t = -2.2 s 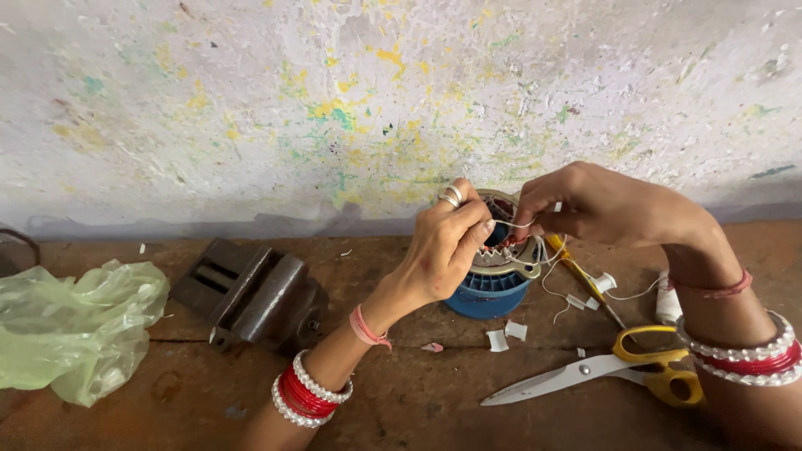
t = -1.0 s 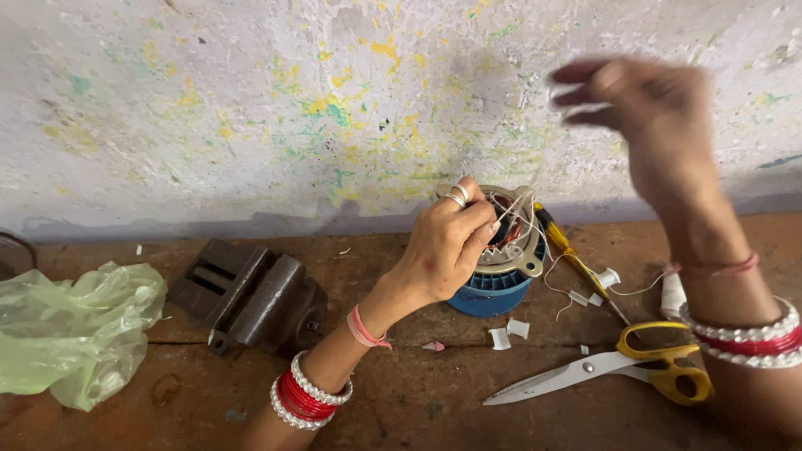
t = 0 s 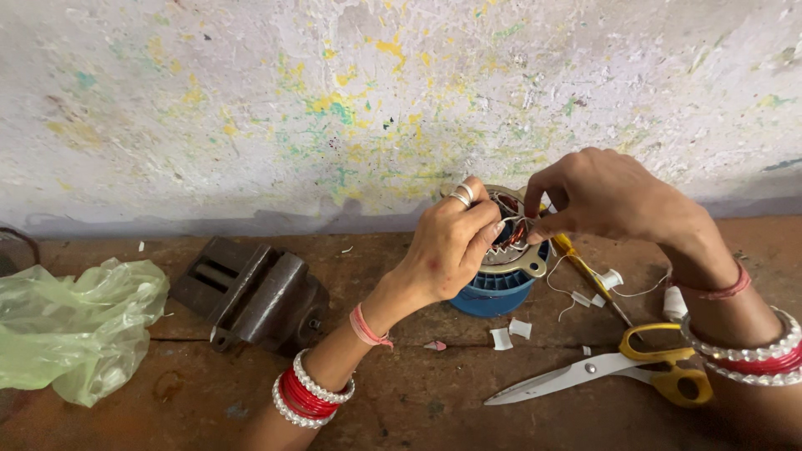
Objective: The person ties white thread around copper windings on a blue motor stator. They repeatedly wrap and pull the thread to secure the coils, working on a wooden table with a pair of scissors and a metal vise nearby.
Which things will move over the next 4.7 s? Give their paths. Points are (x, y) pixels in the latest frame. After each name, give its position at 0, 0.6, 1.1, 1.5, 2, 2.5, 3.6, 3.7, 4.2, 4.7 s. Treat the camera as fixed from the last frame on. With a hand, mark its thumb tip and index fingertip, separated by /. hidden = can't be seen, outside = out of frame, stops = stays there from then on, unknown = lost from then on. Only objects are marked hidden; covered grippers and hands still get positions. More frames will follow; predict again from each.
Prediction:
length of white thread: (521, 219) (535, 214) (540, 209) (525, 234) (513, 237) (538, 238) (510, 243) (527, 253) (540, 220) (546, 229)
left hand: (499, 223)/(487, 229) (499, 224)/(489, 227) (498, 223)/(491, 227) (500, 224)/(491, 227) (499, 224)/(494, 224) (509, 229)/(496, 231) (518, 266)/(494, 247) (518, 281)/(505, 245) (513, 248)/(505, 239) (495, 235)/(506, 226)
right hand: (532, 238)/(535, 223) (568, 183)/(560, 194) (592, 111)/(590, 126) (528, 257)/(536, 240) (518, 262)/(512, 253) (555, 241)/(550, 247) (493, 279)/(496, 279) (516, 236)/(503, 244) (527, 197)/(531, 217) (526, 207)/(534, 228)

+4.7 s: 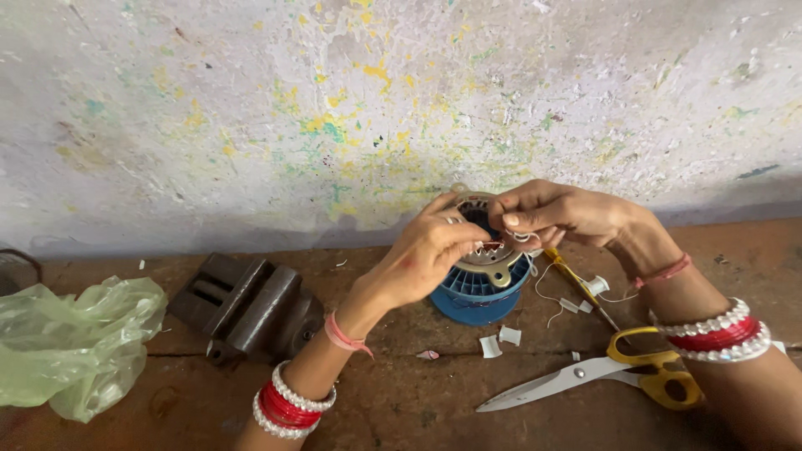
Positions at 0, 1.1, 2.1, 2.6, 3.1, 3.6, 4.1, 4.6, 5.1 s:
length of white thread: (525, 239) (521, 239) (522, 238) (522, 237) (489, 262) (512, 225) stops
left hand: (477, 246)/(487, 237) (491, 255)/(491, 238) (474, 247)/(490, 237) (494, 270)/(496, 242) (491, 247)/(468, 247) (491, 244)/(496, 235) (481, 236)/(474, 243) (488, 236)/(480, 241) (488, 237)/(484, 240)
right hand: (504, 219)/(514, 239) (502, 217)/(506, 239) (506, 212)/(506, 231) (503, 205)/(509, 225) (462, 260)/(461, 266) (503, 188)/(497, 197) (545, 183)/(533, 171) (553, 179)/(554, 154) (543, 203)/(545, 194)

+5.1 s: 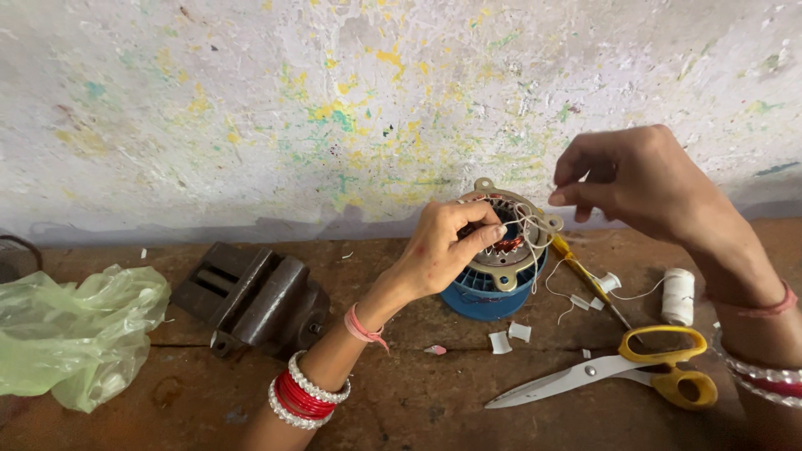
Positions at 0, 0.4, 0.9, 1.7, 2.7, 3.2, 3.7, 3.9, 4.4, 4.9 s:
length of white thread: (530, 222) (532, 225) (531, 227) (532, 231) (515, 236) (513, 234) (508, 231) (509, 231) (515, 223) (516, 223)
right hand: (560, 196)/(562, 187) (553, 211)/(553, 197) (553, 215)/(547, 206) (549, 248)/(555, 236) (519, 251)/(525, 237) (527, 267)/(503, 250) (530, 276)/(500, 260) (523, 281)/(502, 262) (557, 266)/(520, 258) (563, 261)/(526, 254)

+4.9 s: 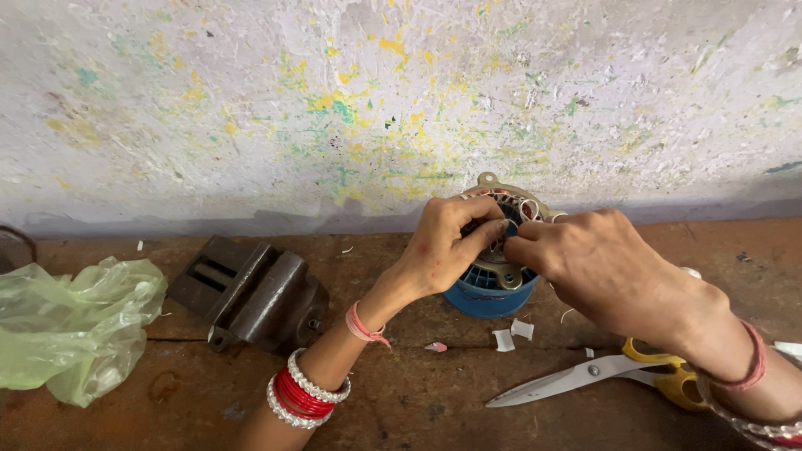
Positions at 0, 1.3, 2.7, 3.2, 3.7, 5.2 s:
length of white thread: (520, 219) (523, 223) (533, 230) (530, 231) (534, 227) (519, 229)
right hand: (568, 258)/(530, 251) (545, 232)/(531, 234) (543, 227)/(544, 219) (539, 238)/(525, 220) (545, 220)/(542, 207) (528, 246)/(530, 238)

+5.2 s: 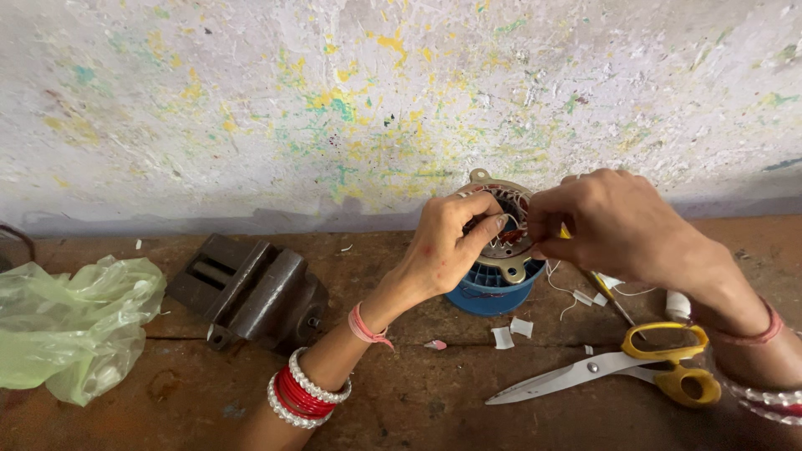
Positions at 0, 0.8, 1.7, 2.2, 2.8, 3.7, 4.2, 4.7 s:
length of white thread: (520, 228) (518, 226) (511, 226) (516, 224) (530, 214) (510, 214) stops
right hand: (529, 244)/(532, 237) (509, 249)/(491, 196) (497, 251)/(496, 235) (514, 215)/(503, 212) (580, 172)/(573, 168) (504, 256)/(497, 241) (505, 254)/(520, 252) (501, 252)/(502, 243)

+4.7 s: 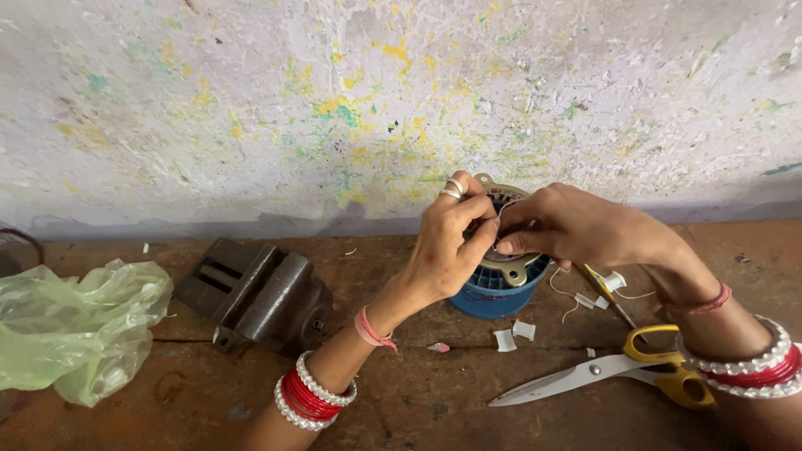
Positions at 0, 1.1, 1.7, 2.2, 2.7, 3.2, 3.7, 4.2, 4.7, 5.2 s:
length of white thread: (504, 218) (503, 227) (502, 227) (525, 244) (525, 246) (526, 244) (516, 225) (519, 224) (522, 217) (553, 215)
right hand: (500, 254)/(502, 245) (498, 247)/(498, 252) (503, 229)/(500, 240) (504, 229)/(516, 233) (504, 230)/(505, 229) (502, 233)/(499, 227) (517, 212)/(494, 193) (518, 194)/(502, 160) (521, 170)/(536, 148) (690, 94)/(697, 87)

